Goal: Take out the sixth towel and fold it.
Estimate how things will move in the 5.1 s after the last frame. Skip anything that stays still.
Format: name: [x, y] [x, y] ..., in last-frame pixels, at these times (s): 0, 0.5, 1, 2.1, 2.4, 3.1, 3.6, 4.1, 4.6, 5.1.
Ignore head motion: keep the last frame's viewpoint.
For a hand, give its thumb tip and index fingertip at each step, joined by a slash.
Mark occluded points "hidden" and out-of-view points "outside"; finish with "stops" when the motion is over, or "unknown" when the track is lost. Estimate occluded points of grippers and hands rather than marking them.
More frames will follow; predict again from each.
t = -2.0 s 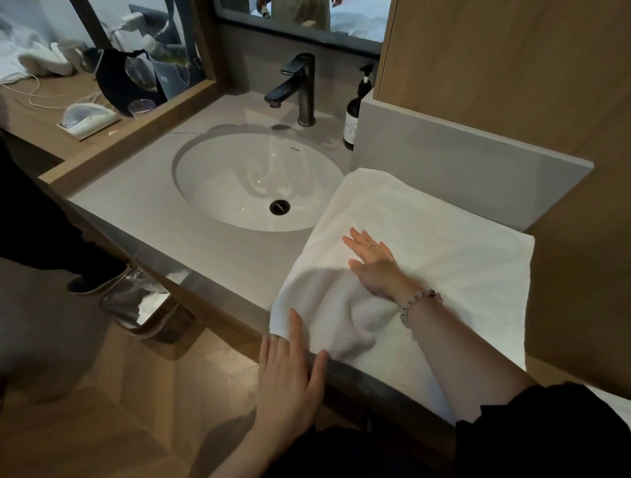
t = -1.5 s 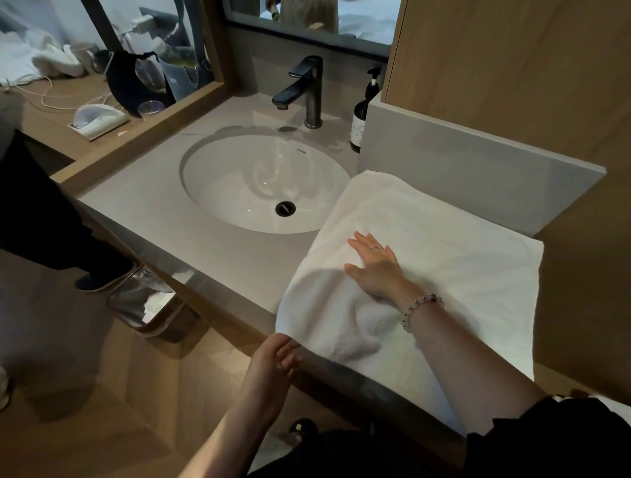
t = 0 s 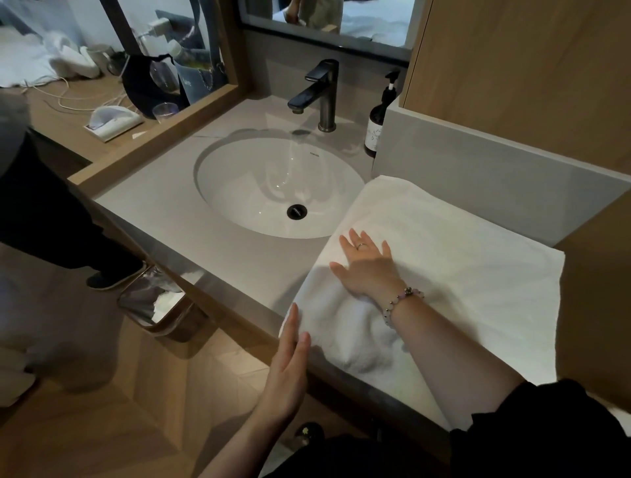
white towel: [434, 291] [432, 282] [434, 297] [426, 302] [428, 299] [429, 295] [428, 297] [433, 294] [431, 296] [442, 314]
left hand: [309, 327]/[298, 301] [309, 339]/[295, 300] [330, 349]/[319, 311] [424, 266]/[413, 233] [433, 268]/[415, 231] [417, 251]/[403, 222] [413, 255]/[401, 224] [414, 256]/[400, 225] [402, 289]/[388, 254] [387, 313]/[371, 274]
right hand: [334, 260]/[342, 233] [335, 255]/[345, 231] [376, 274]/[390, 250] [549, 310]/[559, 315] [531, 303]/[545, 318] [543, 321]/[558, 341] [546, 346]/[568, 372] [566, 408]/[586, 443] [547, 435]/[543, 440] [550, 455]/[536, 455]

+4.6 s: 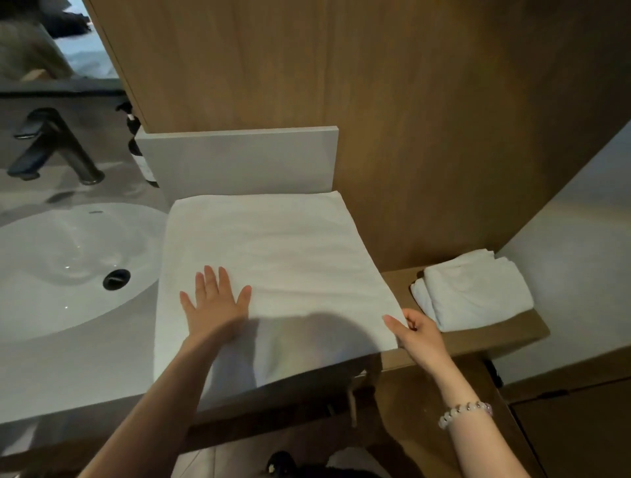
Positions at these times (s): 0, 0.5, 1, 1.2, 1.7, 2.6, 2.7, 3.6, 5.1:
white towel: [268, 276] [282, 284] [288, 292] [286, 294] [281, 299] [280, 285] [277, 284] [268, 267] [275, 257]
left hand: [246, 286]/[219, 265] [243, 314]/[213, 291] [171, 392]/[171, 410] [164, 411]/[161, 413] [172, 433]/[177, 399] [267, 304]/[254, 279] [257, 308]/[238, 281] [260, 247]/[250, 225] [200, 232]/[166, 223]
right hand: [382, 314]/[383, 319] [390, 325]/[386, 331] [393, 337]/[389, 334] [396, 342]/[395, 333] [404, 345]/[397, 335] [267, 306]/[267, 277] [289, 302]/[290, 268] [263, 248]/[265, 257] [339, 212]/[360, 209]

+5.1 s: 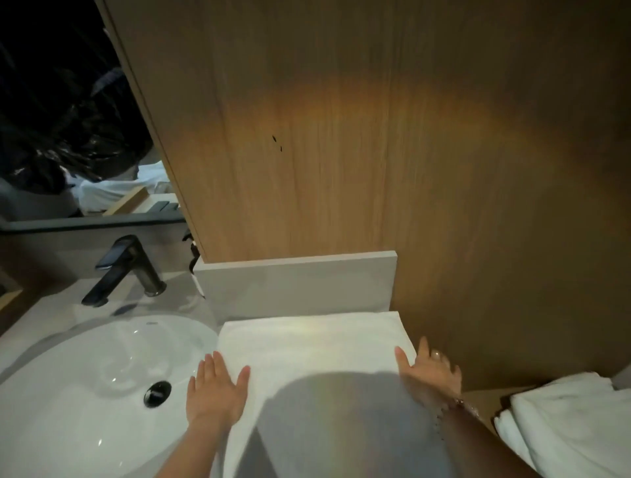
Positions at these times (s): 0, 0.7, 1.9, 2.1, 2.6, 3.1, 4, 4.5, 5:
white towel: [323, 399] [331, 466] outside outside outside [334, 449] [322, 396] stops
left hand: [243, 363]/[211, 348] outside outside outside outside outside [206, 411]/[203, 431] [207, 404]/[199, 418] [215, 406]/[206, 407]
right hand: [400, 344]/[425, 336] outside/[455, 474] outside outside outside [475, 429]/[478, 446] [431, 376]/[437, 379] [425, 372]/[432, 376] [427, 371]/[434, 368]

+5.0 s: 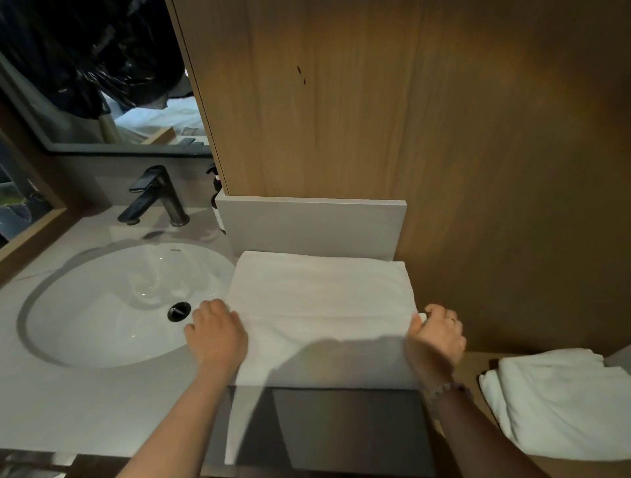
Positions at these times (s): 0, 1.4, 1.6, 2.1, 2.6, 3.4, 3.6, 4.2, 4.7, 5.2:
white towel: [323, 320] [327, 324] [324, 326] [326, 318] [324, 324] [328, 361] [325, 361] [335, 368] [333, 366] [329, 362]
left hand: [229, 316]/[221, 316] [250, 268]/[254, 272] [247, 269]/[250, 270] [249, 267]/[251, 267] [223, 275]/[231, 270] [211, 381]/[210, 384] [206, 380]/[214, 379] [212, 372]/[221, 357] [212, 322]/[210, 309] [212, 327]/[205, 289]
right hand: [419, 311]/[426, 311] [400, 273]/[399, 280] [404, 276]/[396, 281] [407, 273]/[403, 275] [419, 269]/[413, 275] [431, 362]/[448, 360] [424, 368]/[440, 371] [253, 337]/[255, 312] [235, 347]/[245, 312] [335, 332]/[353, 330]

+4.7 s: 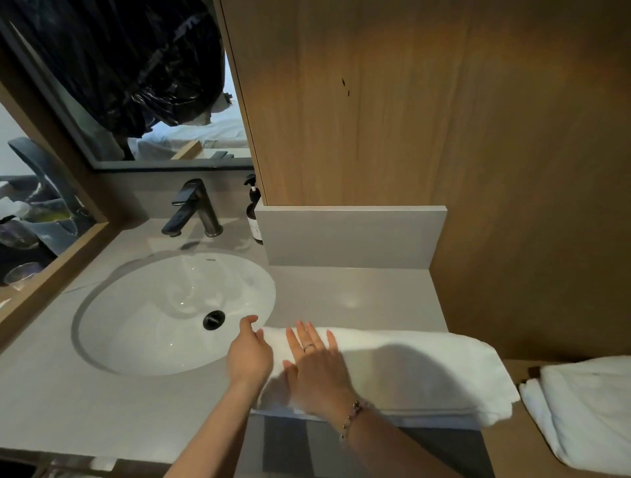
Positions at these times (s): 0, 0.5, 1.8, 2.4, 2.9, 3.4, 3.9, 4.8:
white towel: [380, 375] [375, 371] [365, 351] [364, 355] [363, 354] [366, 354] [365, 359] outside
left hand: [256, 330]/[253, 317] [256, 336]/[248, 298] [261, 330]/[249, 354] [253, 347]/[241, 373] [334, 348]/[314, 312] [259, 357]/[216, 351] [276, 362]/[266, 349] unknown
right hand: [282, 356]/[288, 320] [381, 341]/[395, 338] [465, 321]/[472, 331] [462, 335]/[464, 342] [364, 334]/[361, 309] [362, 340]/[367, 331] [334, 349]/[340, 323] unknown

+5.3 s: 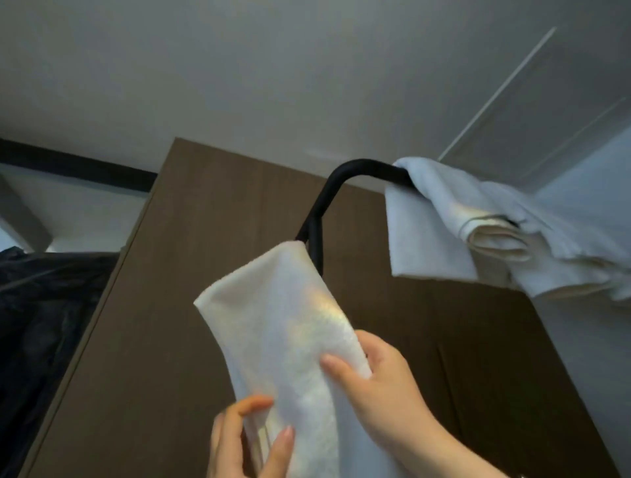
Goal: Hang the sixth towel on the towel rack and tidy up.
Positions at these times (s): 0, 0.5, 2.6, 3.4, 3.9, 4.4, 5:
white towel: [301, 379] [367, 236] hidden hidden [319, 214] [322, 215] [330, 217]
left hand: [302, 450]/[288, 405] [335, 197]/[301, 152] unknown
right hand: [317, 358]/[319, 357] [350, 132]/[368, 127] [367, 110]/[364, 124] unknown

